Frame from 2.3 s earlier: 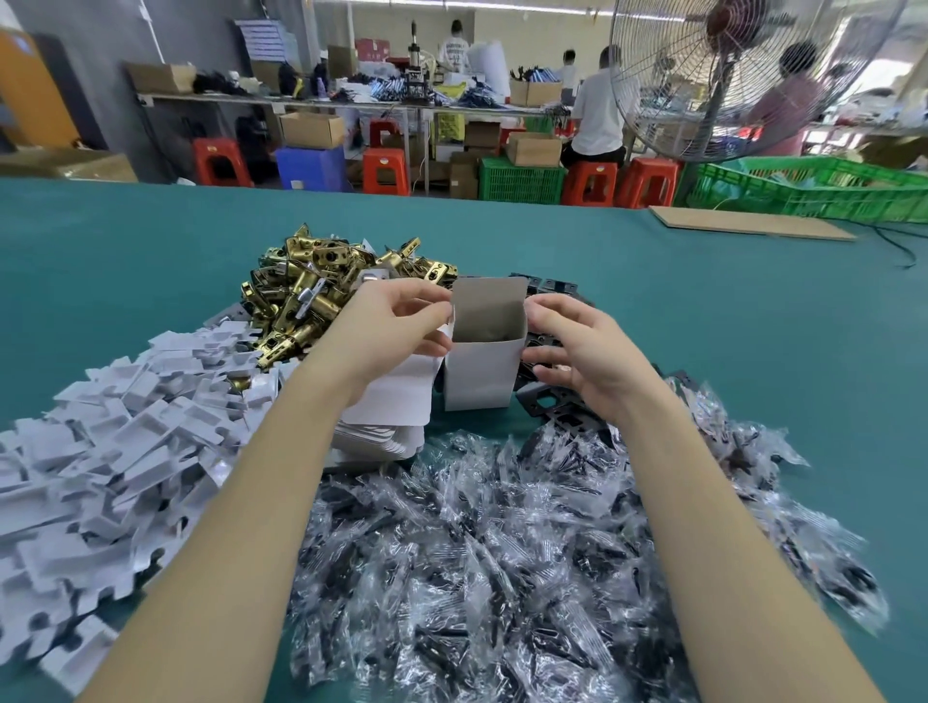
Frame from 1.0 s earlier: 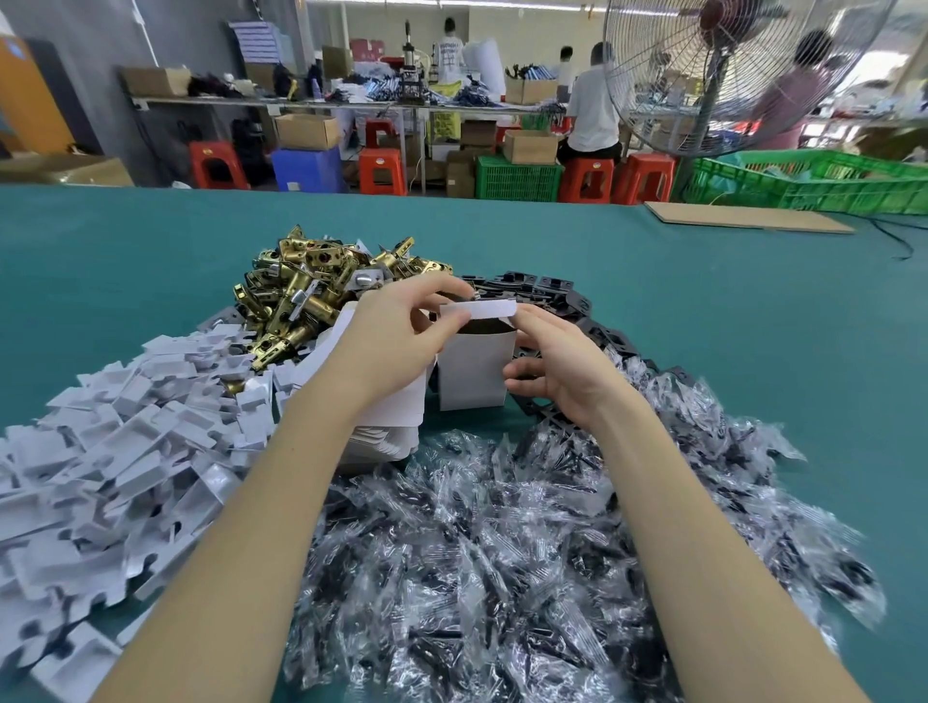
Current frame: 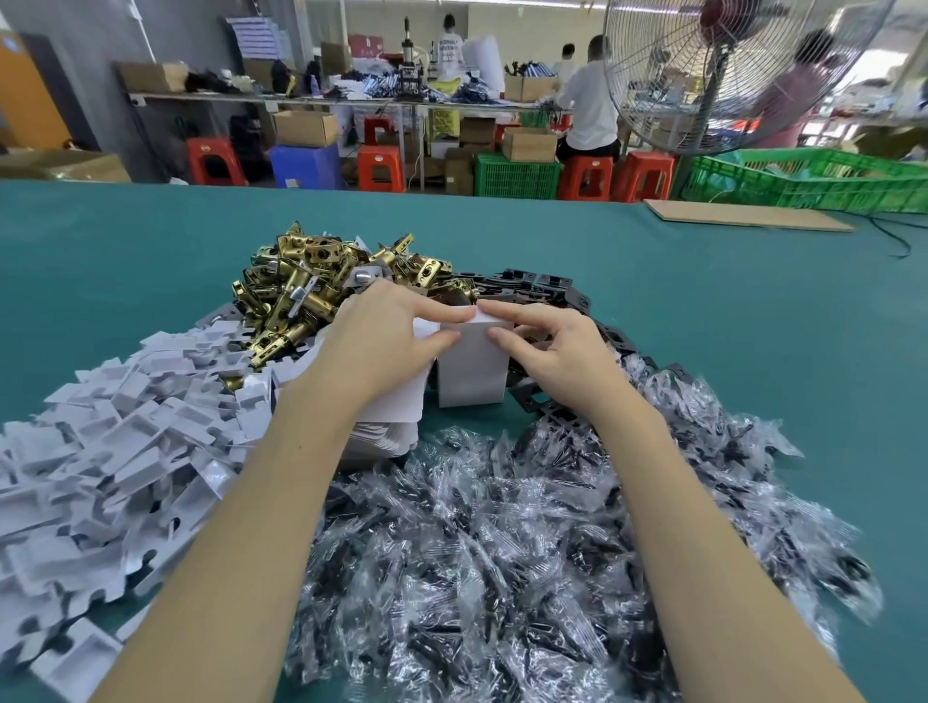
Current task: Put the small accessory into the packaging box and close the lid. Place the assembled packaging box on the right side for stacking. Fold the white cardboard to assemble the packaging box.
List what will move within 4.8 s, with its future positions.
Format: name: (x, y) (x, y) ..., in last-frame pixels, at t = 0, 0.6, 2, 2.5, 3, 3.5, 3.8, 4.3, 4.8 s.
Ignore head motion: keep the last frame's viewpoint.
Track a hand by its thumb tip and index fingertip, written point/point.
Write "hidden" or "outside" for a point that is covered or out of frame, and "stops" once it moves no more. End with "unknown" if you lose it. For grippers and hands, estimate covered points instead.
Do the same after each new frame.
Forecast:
white cardboard box: (473, 357) (482, 311) (622, 266) (668, 318) (675, 320) (686, 325) stops
white folding cardboard box: (386, 383) (386, 383) (386, 383) (386, 383) (386, 383) (386, 383) (352, 353) (403, 379) (518, 315)
left hand: (461, 324)/(476, 303) (431, 260)/(440, 265) (527, 331)/(524, 319) (541, 341)/(538, 340) (535, 344)/(530, 343) (493, 328)/(498, 335) (465, 313)/(464, 310) (440, 313)/(436, 321) (512, 286)/(476, 245)
right hand: (493, 329)/(479, 300) (507, 307)/(496, 282) (604, 286)/(642, 253) (653, 344)/(692, 313) (587, 258)/(600, 242) (493, 372)/(482, 377) (450, 377)/(453, 382) (464, 354)/(440, 371) (540, 305)/(545, 269)

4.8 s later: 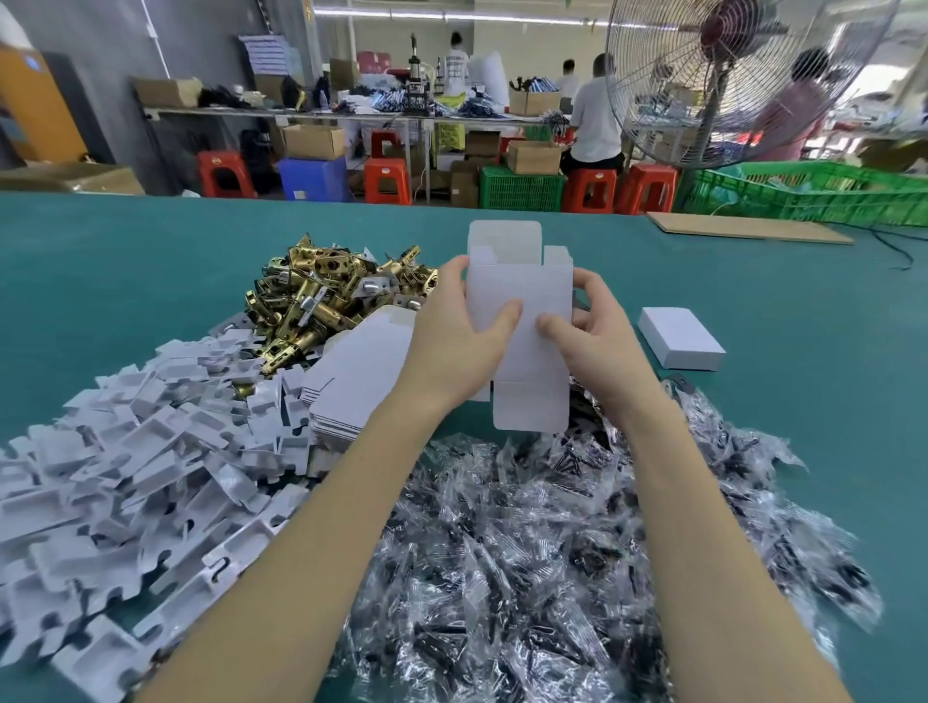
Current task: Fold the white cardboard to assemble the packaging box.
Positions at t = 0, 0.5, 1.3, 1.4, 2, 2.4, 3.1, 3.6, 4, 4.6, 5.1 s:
white folding cardboard box: (522, 326) (521, 302) (512, 324) (523, 322) (506, 281) (520, 283) (527, 328) (522, 324) (519, 318) (514, 329) (514, 335)
left hand: (516, 298)/(481, 258) (523, 282)/(476, 233) (513, 280)/(490, 255) (549, 298)/(505, 255) (553, 324)/(447, 245) (569, 326)/(488, 254) (511, 290)/(511, 235) (504, 289)/(490, 240) (501, 290)/(490, 228) (488, 268)/(478, 222) (496, 251)/(506, 252)
right hand: (543, 316)/(548, 281) (539, 295)/(557, 244) (534, 273)/(535, 212) (545, 279)/(546, 218) (512, 284)/(517, 254) (502, 297)/(504, 265) (555, 287)/(564, 242) (548, 297)/(572, 224) (546, 291)/(558, 232) (539, 299)/(541, 267) (540, 299)/(542, 265)

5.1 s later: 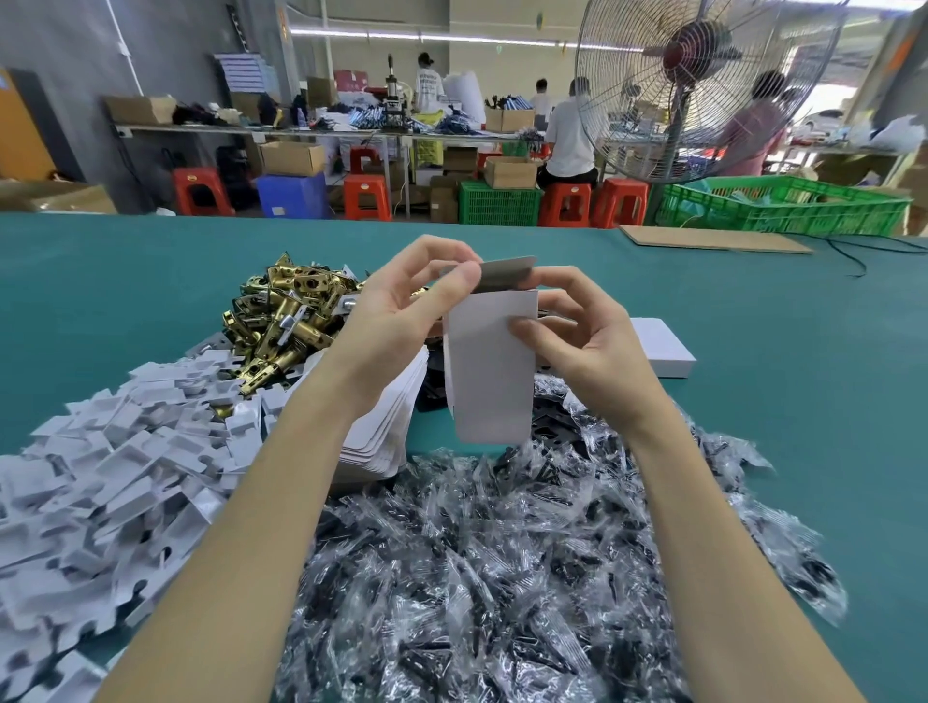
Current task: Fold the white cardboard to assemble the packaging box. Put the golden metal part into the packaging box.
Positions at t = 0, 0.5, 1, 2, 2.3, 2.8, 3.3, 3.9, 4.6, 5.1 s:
white folding cardboard box: (490, 352) (478, 357) (490, 362) (518, 372) (527, 372) (515, 367) (483, 308) (486, 379) (485, 383) (481, 376)
left hand: (471, 270)/(480, 272) (457, 273)/(478, 265) (470, 288)/(488, 270) (480, 289)/(489, 277) (492, 294)/(505, 270) (477, 286)/(491, 282) (445, 309)/(471, 308) (475, 374)/(456, 335) (462, 396)/(457, 367) (450, 387)/(438, 376)
right hand: (515, 316)/(516, 283) (498, 318)/(520, 272) (510, 312)/(523, 286) (525, 278)/(505, 264) (535, 273)/(522, 268) (535, 266)/(514, 266) (498, 335)/(493, 303) (491, 402)/(488, 378) (510, 287)/(502, 269) (356, 313)/(327, 289)

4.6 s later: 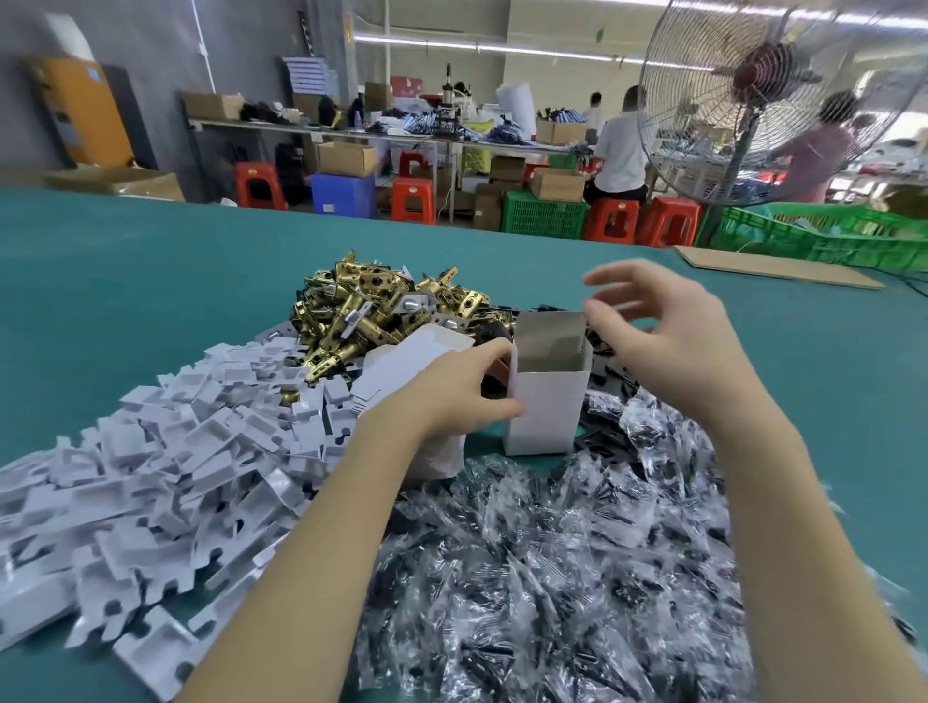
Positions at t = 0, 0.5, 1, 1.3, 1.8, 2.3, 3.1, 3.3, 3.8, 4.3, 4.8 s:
white folding cardboard box: (547, 394) (544, 387) (553, 369) (559, 370) (564, 361) (565, 368) (552, 400) (551, 400) stops
golden metal door latch: hidden hidden hidden hidden hidden (401, 302) (591, 299) (610, 306) (592, 318) (567, 324) (553, 355)
left hand: (523, 405)/(519, 376) (511, 395)/(501, 383) (512, 390)/(511, 374) (490, 399)/(495, 397) (481, 390)/(483, 366) (504, 394)/(500, 374) (532, 410)/(540, 393) (529, 411)/(539, 392) (527, 411)/(522, 394) stops
right hand: (589, 302)/(582, 284) (421, 314)/(393, 288) (415, 311)/(383, 286) (418, 311)/(388, 279) (380, 298)/(389, 295) (405, 298)/(406, 300) (610, 252)/(600, 238) (641, 260)/(633, 249) (626, 259)/(629, 261) (570, 253)/(612, 272) (534, 294)/(578, 315)

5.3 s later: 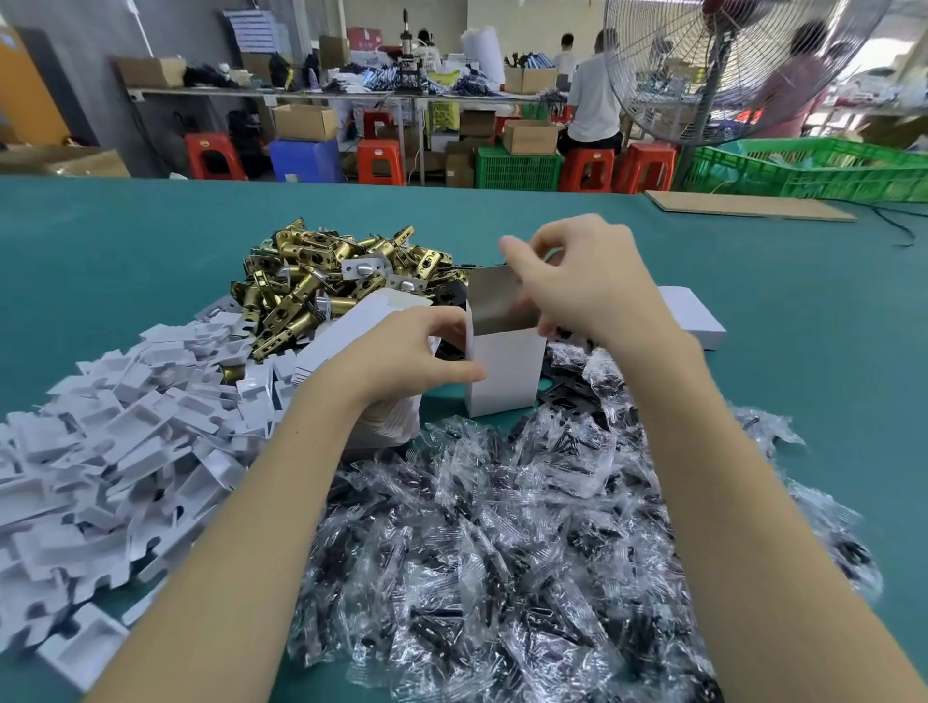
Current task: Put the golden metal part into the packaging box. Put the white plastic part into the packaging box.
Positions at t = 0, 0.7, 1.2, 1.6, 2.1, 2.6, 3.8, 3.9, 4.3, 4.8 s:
white folding cardboard box: (503, 357) (502, 353) (505, 336) (539, 277) (507, 305) (478, 325) (480, 326) (481, 325) (476, 326) (465, 337)
white plastic insert: hidden hidden hidden hidden hidden hidden (300, 236) (333, 213) (423, 263) (473, 272)
left hand: (480, 368)/(480, 351) (481, 368)/(484, 320) (485, 346)/(485, 315) (516, 318)/(500, 294) (489, 357)/(468, 307) (315, 289)/(311, 309) (316, 251)/(310, 235) (353, 227)/(322, 224) (417, 255)/(392, 244) (455, 261)/(453, 244)
right hand: (509, 234)/(525, 282) (525, 387)/(503, 343) (517, 385)/(498, 340) (533, 347)/(516, 313) (502, 371)/(487, 334) (477, 379)/(475, 343) (482, 378)/(482, 337) (482, 378)/(482, 337) (479, 377)/(479, 340) (478, 380)/(474, 340)

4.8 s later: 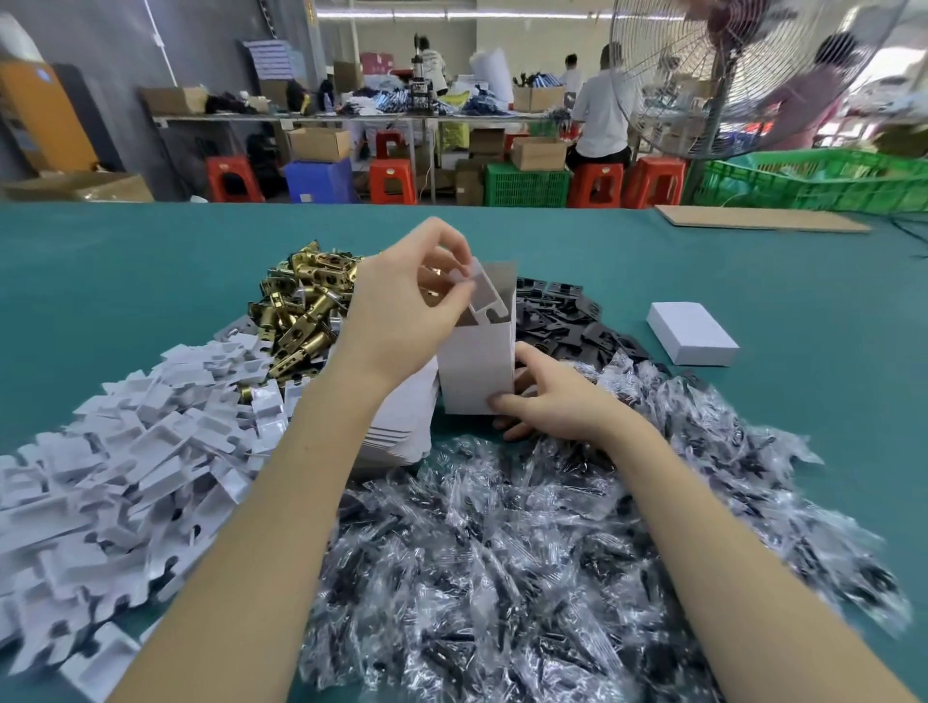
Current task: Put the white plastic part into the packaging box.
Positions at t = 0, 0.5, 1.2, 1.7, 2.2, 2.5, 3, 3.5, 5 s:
white folding cardboard box: (477, 355) (486, 360) (507, 340) (526, 327) (530, 323) (537, 309) (533, 318) (514, 322) (515, 275)
left hand: (467, 283)/(464, 267) (506, 317)/(514, 313) (515, 332)/(520, 301) (516, 369)/(495, 283) (560, 390)/(557, 340) (563, 358)/(539, 290) (555, 361)/(543, 332) (533, 353)/(501, 325) (535, 304)/(523, 290)
right hand: (490, 398)/(486, 358) (495, 401)/(483, 356) (520, 380)/(518, 351) (528, 361)/(525, 323) (534, 376)/(526, 339) (530, 366)/(525, 321) (521, 368)/(520, 321) (524, 369)/(521, 337) (584, 293)/(556, 317)

